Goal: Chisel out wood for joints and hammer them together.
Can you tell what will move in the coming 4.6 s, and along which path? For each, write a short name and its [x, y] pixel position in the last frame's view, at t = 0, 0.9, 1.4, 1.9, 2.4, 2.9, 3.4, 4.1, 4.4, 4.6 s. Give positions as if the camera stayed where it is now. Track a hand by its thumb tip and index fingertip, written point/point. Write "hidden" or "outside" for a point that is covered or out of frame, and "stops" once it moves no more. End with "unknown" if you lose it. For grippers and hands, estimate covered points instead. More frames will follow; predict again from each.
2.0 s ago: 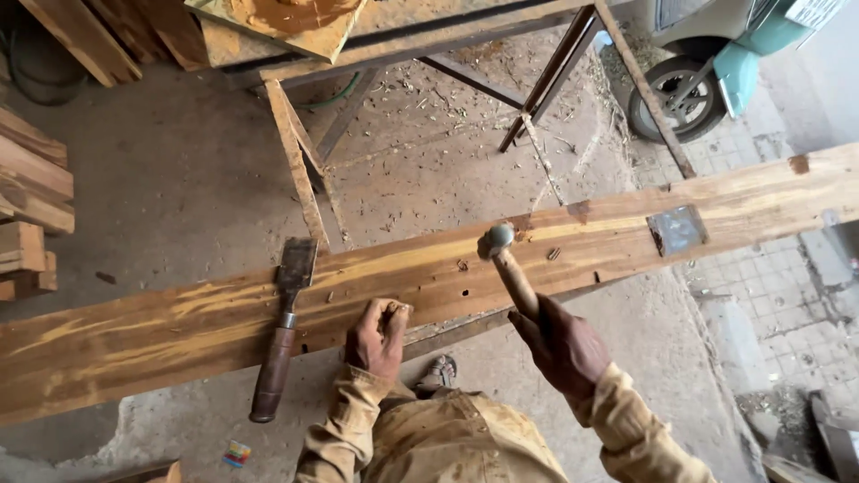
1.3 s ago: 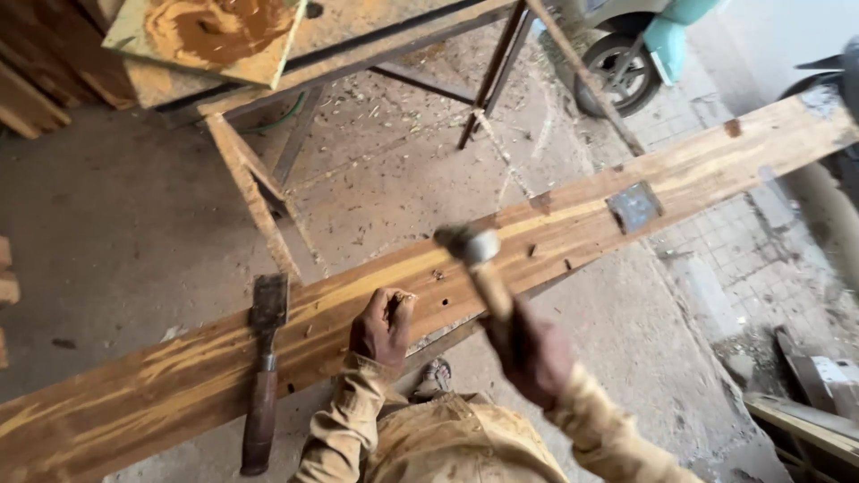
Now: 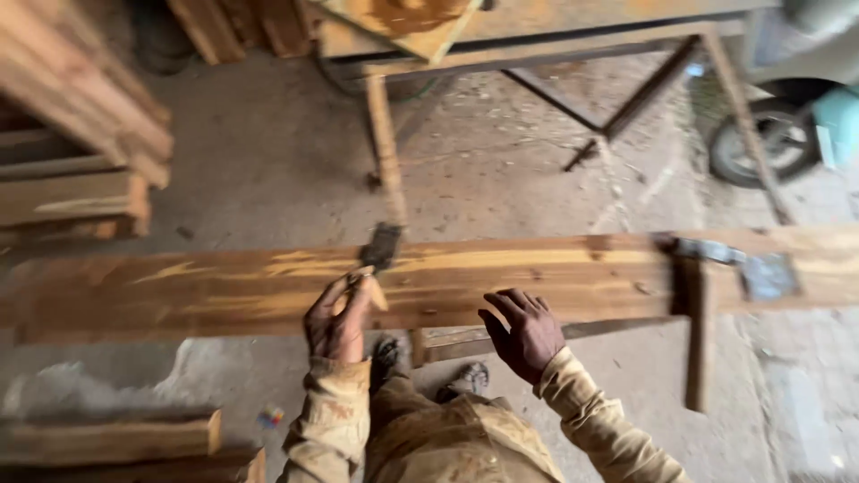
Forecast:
wide chisel with wooden handle: [376, 262] [299, 297] [392, 255] [451, 264] [404, 246] [401, 228] [354, 228] [395, 249] [347, 244] [353, 244]
small wooden peg: [372, 288] [308, 274] [388, 295] [431, 303] [430, 301] [431, 291] [426, 298] stops
left hand: [359, 282]/[361, 272] [287, 291]/[290, 283] [378, 298]/[376, 294] [419, 311]/[416, 302] [421, 314]/[417, 305] [418, 310]/[420, 299] [420, 311]/[409, 315] [419, 311]/[409, 314] [423, 316]/[412, 313] [424, 320]/[412, 314]
right hand: [482, 317]/[488, 295] [390, 321]/[370, 302] [546, 251]/[517, 247] [651, 261]/[564, 243] [582, 258]/[528, 258] [557, 256]/[514, 256] [483, 249]/[484, 241] [563, 224]/[524, 233] [559, 238]/[501, 258] [560, 241]/[504, 251]

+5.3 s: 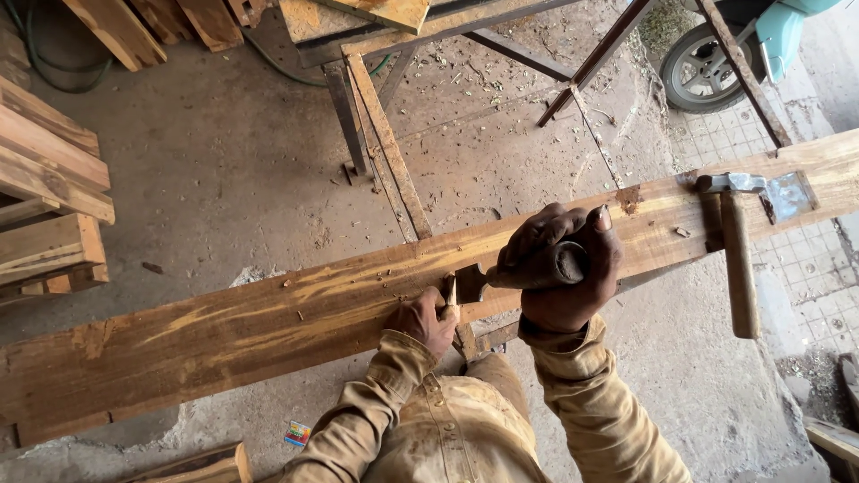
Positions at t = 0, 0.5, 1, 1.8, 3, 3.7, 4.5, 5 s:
hammer with wooden handle: [737, 244] [737, 244] [737, 244] [737, 244] [737, 244] [731, 221] [720, 181] [687, 311]
wide chisel with wooden handle: [517, 274] [515, 276] [524, 275] [509, 289] [461, 280] [462, 257] [443, 277] [453, 259]
small wooden peg: [451, 294] [456, 304] [444, 290] hidden hidden [456, 332] stops
left hand: [453, 316]/[436, 308] [439, 273]/[437, 275] [441, 307]/[432, 303] [500, 304]/[498, 257] [471, 259]/[489, 272] [481, 260]/[482, 263] [463, 284]/[464, 279] [476, 270]/[466, 276]
right hand: [609, 222]/[552, 237] [597, 230]/[542, 244] [613, 233]/[555, 249] [539, 253]/[521, 240] [403, 236]/[378, 208] [631, 160]/[664, 127] [700, 259]/[710, 235] [667, 407]/[682, 314]

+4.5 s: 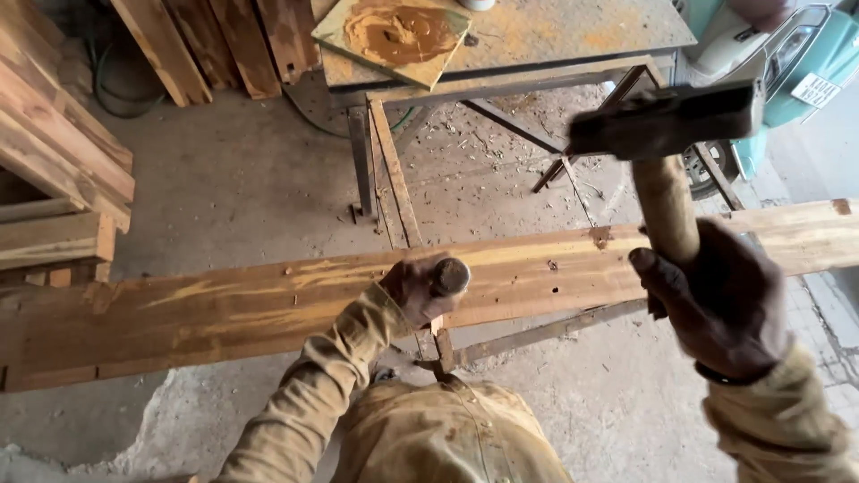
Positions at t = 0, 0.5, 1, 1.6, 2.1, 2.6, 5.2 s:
hammer with wooden handle: [667, 208] [612, 265] [554, 280] [573, 282] [523, 302] [550, 297] [550, 297]
wide chisel with wooden handle: [442, 284] [453, 272] [456, 281] [416, 266] [379, 266] [349, 260] [481, 265]
small wooden peg: [438, 323] [438, 323] [438, 323] [438, 323] [438, 323] [476, 302] hidden
left hand: [459, 293]/[460, 288] [471, 284]/[463, 289] [473, 284]/[472, 290] [443, 277]/[443, 266] [408, 274]/[408, 267] [353, 247]/[359, 254] [426, 356]/[427, 341]
right hand: [648, 261]/[658, 248] [595, 324]/[605, 251] [583, 334]/[588, 274] [572, 320]/[573, 316] [491, 312]/[497, 298] [480, 302]/[470, 306] [514, 234]/[495, 223]

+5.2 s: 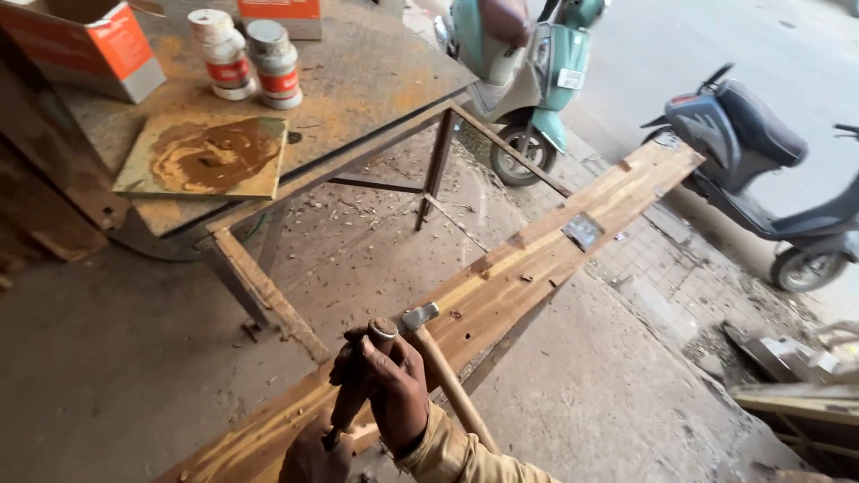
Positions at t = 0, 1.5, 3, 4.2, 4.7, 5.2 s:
wide chisel with wooden handle: [356, 382] [376, 370] [390, 384] [356, 406] [347, 411] [366, 382]
small wooden peg: hidden [324, 439] [330, 443] [324, 469] [328, 465] [338, 455]
left hand: [368, 468]/[362, 451] [317, 446]/[313, 454] [321, 451]/[317, 459] outside/[308, 473] [308, 473]/[304, 465] [323, 472]/[318, 470]
right hand: [371, 338]/[352, 332] [399, 315]/[377, 321] [420, 378]/[381, 412] [400, 349]/[384, 395] [377, 383]/[344, 379] [426, 321]/[388, 369]

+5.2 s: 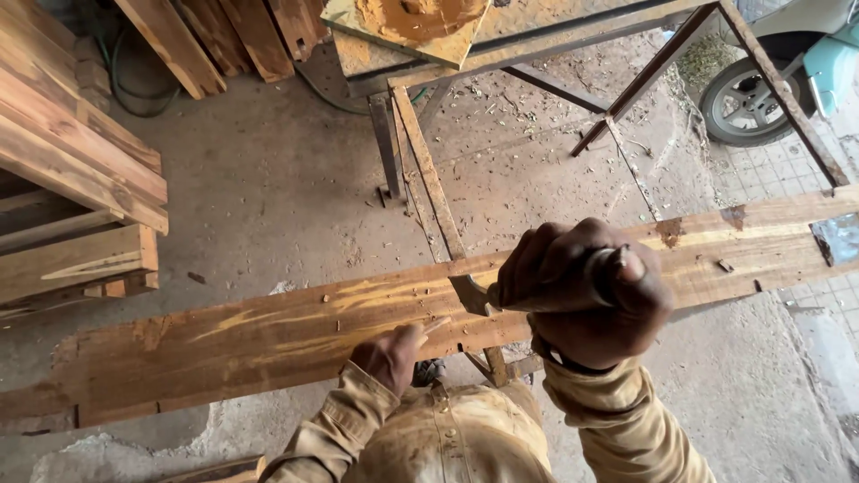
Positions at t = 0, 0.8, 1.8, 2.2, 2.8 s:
wide chisel with wooden handle: [530, 293] [512, 292] [541, 318] [499, 299] [530, 276]
left hand: [418, 334]/[414, 331] [414, 327]/[408, 324] [412, 317]/[401, 342] [411, 317]/[401, 341] [420, 328]/[412, 313]
right hand: [641, 258]/[562, 291] [577, 254]/[527, 302] [654, 344]/[563, 337] [562, 300]/[495, 307] [563, 226]/[550, 232]

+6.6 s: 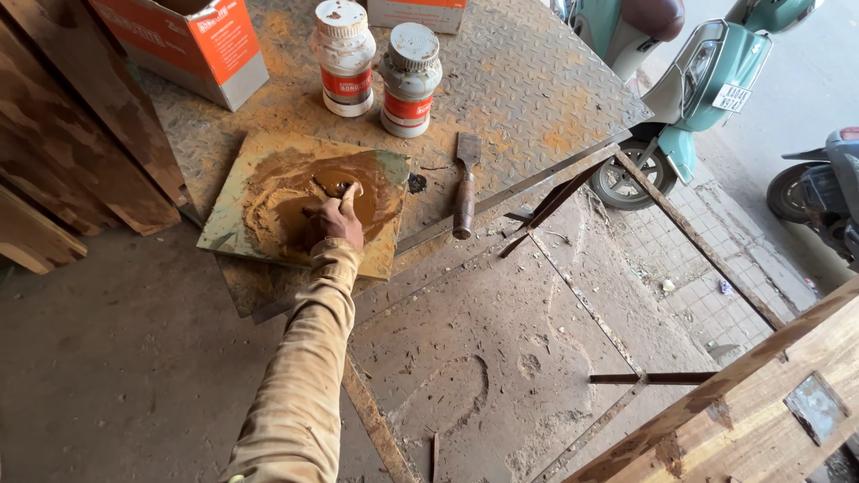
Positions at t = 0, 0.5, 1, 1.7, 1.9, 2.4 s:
small wooden peg: [344, 192] [362, 191] [452, 274] outside [542, 461] [563, 476]
left hand: [344, 204]/[342, 208] [347, 193]/[349, 194] [434, 287]/[434, 275] outside [526, 458]/[509, 444] [557, 476]/[549, 462]

